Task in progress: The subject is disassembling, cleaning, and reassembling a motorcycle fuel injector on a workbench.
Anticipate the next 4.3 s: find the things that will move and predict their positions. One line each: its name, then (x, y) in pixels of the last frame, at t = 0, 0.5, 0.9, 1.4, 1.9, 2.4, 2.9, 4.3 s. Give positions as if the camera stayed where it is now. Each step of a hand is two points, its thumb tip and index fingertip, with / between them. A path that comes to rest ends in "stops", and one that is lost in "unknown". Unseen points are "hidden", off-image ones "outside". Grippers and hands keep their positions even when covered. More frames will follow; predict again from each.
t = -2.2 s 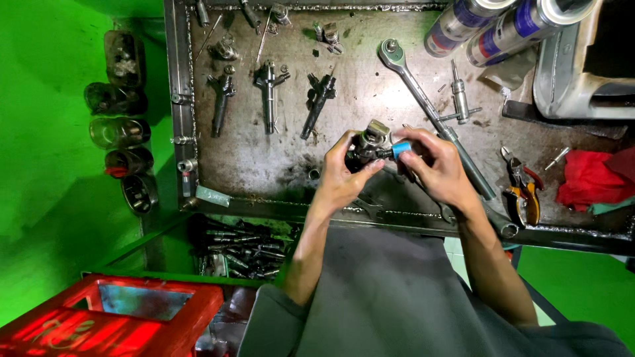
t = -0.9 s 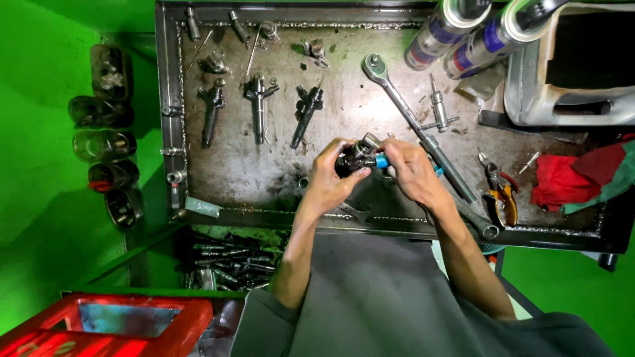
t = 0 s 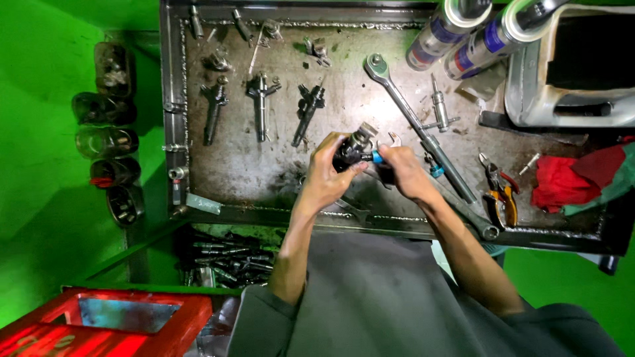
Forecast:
dark metal fuel injector: (348, 154) (358, 159) (374, 169) (356, 161) (357, 155) (362, 166) (358, 167) (320, 169)
blue threaded guide sleeve: (378, 157) (379, 160) (379, 162) (380, 164) hidden hidden hidden (349, 159)
silver T-handle tap wrench: (440, 110) (440, 110) (440, 110) (440, 110) (440, 110) (440, 110) (440, 110) (423, 146)
left hand: (370, 166)/(359, 146) (367, 172)/(373, 146) (366, 174)/(384, 145) (369, 173)/(371, 152) (378, 168)/(370, 149) (371, 175)/(370, 153) (365, 180)/(372, 156) (350, 165)/(334, 165)
right hand: (379, 159)/(382, 174) (375, 147)/(378, 164) (376, 153)/(375, 163) (376, 147)/(381, 167) (381, 153)/(385, 165) (376, 154)/(379, 164) (375, 162)/(376, 167) (415, 157)/(421, 137)

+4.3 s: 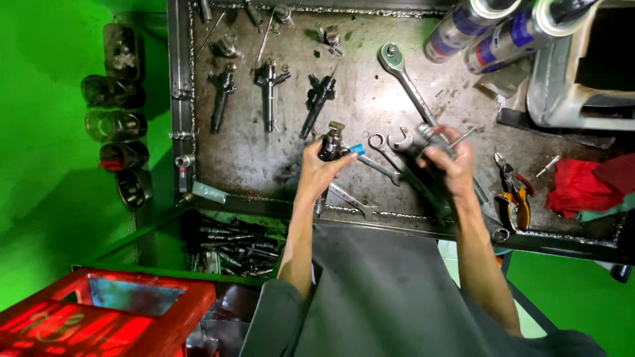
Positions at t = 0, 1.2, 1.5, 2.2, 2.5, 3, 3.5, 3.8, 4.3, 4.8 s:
dark metal fuel injector: (327, 159) (326, 167) (326, 170) (339, 196) (342, 163) (342, 162) (346, 170) (340, 165) (336, 133) (344, 136)
blue threaded guide sleeve: (357, 150) (360, 158) (363, 169) (374, 199) (372, 176) (365, 185) (372, 191) (369, 167) (358, 159) (355, 160)
silver T-handle tap wrench: (437, 141) (420, 162) (410, 176) (413, 217) (416, 181) (410, 200) (416, 202) (408, 168) (395, 167) (384, 173)
left hand: (358, 157)/(341, 155) (354, 158)/(343, 150) (356, 166)/(348, 161) (378, 185)/(358, 193) (367, 169)/(348, 176) (367, 168)/(346, 180) (376, 175)/(355, 186) (358, 165)/(340, 166) (353, 133)/(339, 148) (365, 150)/(346, 156)
right hand: (427, 150)/(435, 130) (435, 152)/(431, 154) (425, 183)/(418, 174) (414, 228)/(409, 230) (421, 154)/(412, 159) (418, 171)/(413, 175) (423, 195)/(420, 194) (412, 142)/(407, 152) (408, 168)/(404, 167) (394, 178)/(405, 184)

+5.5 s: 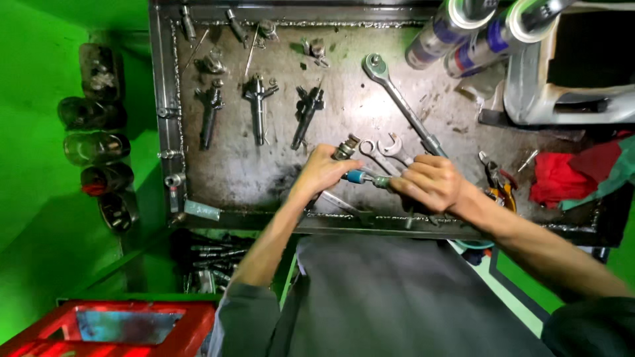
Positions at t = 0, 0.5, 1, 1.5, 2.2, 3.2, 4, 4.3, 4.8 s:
dark metal fuel injector: (337, 157) (338, 151) (341, 142) (349, 135) (337, 141) (344, 138) (342, 131) (359, 127) (392, 136)
blue threaded guide sleeve: (355, 177) (359, 173) (363, 160) (364, 159) (355, 164) (367, 148) (371, 145) (380, 155) (415, 160)
silver T-handle tap wrench: (391, 184) (398, 184) (399, 165) (404, 167) (392, 173) (401, 144) (415, 146) (425, 163) (457, 170)
left hand: (360, 165)/(342, 175) (355, 150)/(342, 160) (346, 138)/(342, 143) (364, 148)/(353, 154) (351, 151)/(341, 156) (350, 128)/(346, 132) (352, 118)/(352, 124) (382, 143)/(362, 150) (406, 135)/(402, 138)
right hand: (403, 184)/(394, 183) (402, 168)/(397, 174) (409, 145)/(401, 152) (414, 155)/(406, 165) (402, 159)/(394, 162) (403, 123)/(403, 138) (421, 119)/(418, 138) (442, 152)/(443, 169) (479, 150)/(471, 166)

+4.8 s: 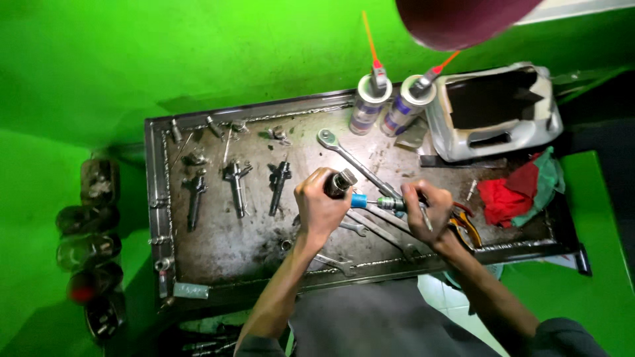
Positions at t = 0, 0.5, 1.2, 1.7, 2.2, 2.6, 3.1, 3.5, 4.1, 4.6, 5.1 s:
dark metal fuel injector: (336, 185) (408, 180) (509, 166) (529, 163) (530, 159) (515, 165) (549, 145) (554, 138) (520, 146) (488, 153) (437, 171)
blue threaded guide sleeve: (358, 200) (426, 205) (521, 197) (542, 193) (544, 181) (527, 192) (572, 172) (582, 159) (545, 172) (510, 184) (460, 198)
silver T-handle tap wrench: (396, 203) (467, 216) (593, 218) (626, 207) (564, 190) (600, 203) (617, 185) (624, 162) (597, 180) (622, 192) (545, 200)
left hand: (347, 183)/(344, 185) (415, 182)/(411, 186) (522, 186)/(510, 178) (543, 181)/(532, 177) (532, 158)/(534, 155) (531, 184)/(518, 178) (570, 155)/(557, 155) (564, 138)/(564, 142) (533, 142)/(529, 147) (518, 160)/(497, 166) (459, 180)/(448, 189)
right hand: (407, 184)/(405, 198) (482, 198)/(483, 223) (612, 213)/(600, 237) outside (570, 171)/(561, 177) (602, 197)/(599, 203) outside/(632, 181) outside (611, 153)/(607, 171) outside/(622, 198) (547, 206)/(543, 206)

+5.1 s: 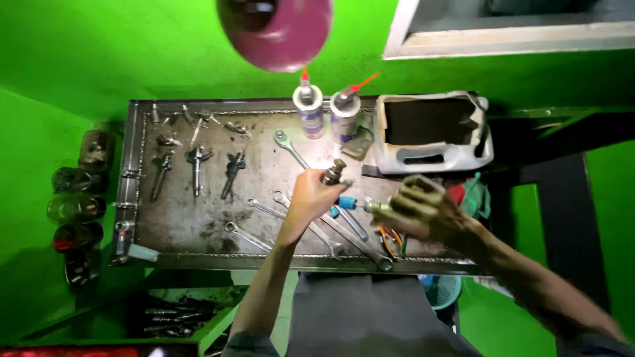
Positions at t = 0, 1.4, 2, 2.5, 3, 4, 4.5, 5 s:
dark metal fuel injector: (330, 177) (223, 160) (223, 159) (224, 169) (208, 209) (232, 206) (236, 194) (228, 184)
blue threaded guide sleeve: (347, 202) (241, 175) (240, 177) (240, 190) (242, 197) (263, 200) (252, 193) (245, 193)
silver T-handle tap wrench: (384, 208) (270, 181) (277, 185) (280, 199) (273, 194) (287, 197) (294, 189) (290, 200)
left hand: (349, 187)/(338, 193) (230, 152)/(227, 159) (230, 151)/(225, 161) (237, 167)/(229, 175) (240, 200)/(233, 197) (261, 198)/(253, 195) (253, 202)/(241, 196) (247, 203)/(235, 199)
right hand: (380, 213)/(385, 213) (274, 162)/(271, 174) (282, 162)/(278, 172) (295, 171)/(287, 187) (274, 189)/(282, 192) (291, 208)/(301, 194) (289, 175)/(292, 185) (295, 185)/(293, 195)

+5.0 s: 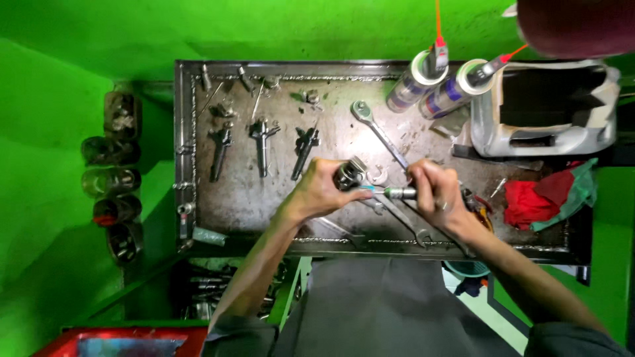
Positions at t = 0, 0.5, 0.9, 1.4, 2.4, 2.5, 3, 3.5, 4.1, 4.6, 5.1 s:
dark metal fuel injector: (345, 178) (337, 174) (346, 187) (359, 203) (345, 197) (330, 191) (339, 190) (348, 235) (346, 211) (334, 222) (343, 188)
blue threaded guide sleeve: (368, 189) (364, 195) (372, 189) (371, 191) (368, 195) (361, 200) (364, 207) (370, 218) (372, 230) (365, 206) (366, 199)
silver T-handle tap wrench: (403, 193) (399, 198) (410, 188) (412, 196) (404, 193) (400, 202) (402, 214) (401, 214) (412, 234) (408, 205) (404, 202)
left hand: (374, 203)/(352, 195) (368, 201)/(355, 189) (369, 201)/(363, 191) (378, 211)/(362, 203) (369, 212)/(356, 202) (364, 211)/(347, 202) (370, 215)/(344, 204) (355, 228)/(361, 221) (366, 211)/(353, 223) (362, 205)/(349, 209) (356, 191)/(340, 195)
right hand: (411, 176)/(405, 187) (411, 203)/(408, 183) (417, 169)/(413, 179) (402, 173)/(403, 185) (404, 176)/(406, 193) (407, 184)/(410, 198) (416, 200)/(409, 204) (393, 190)/(401, 202) (416, 234)/(418, 236) (406, 186)/(420, 203) (410, 179)/(406, 188)

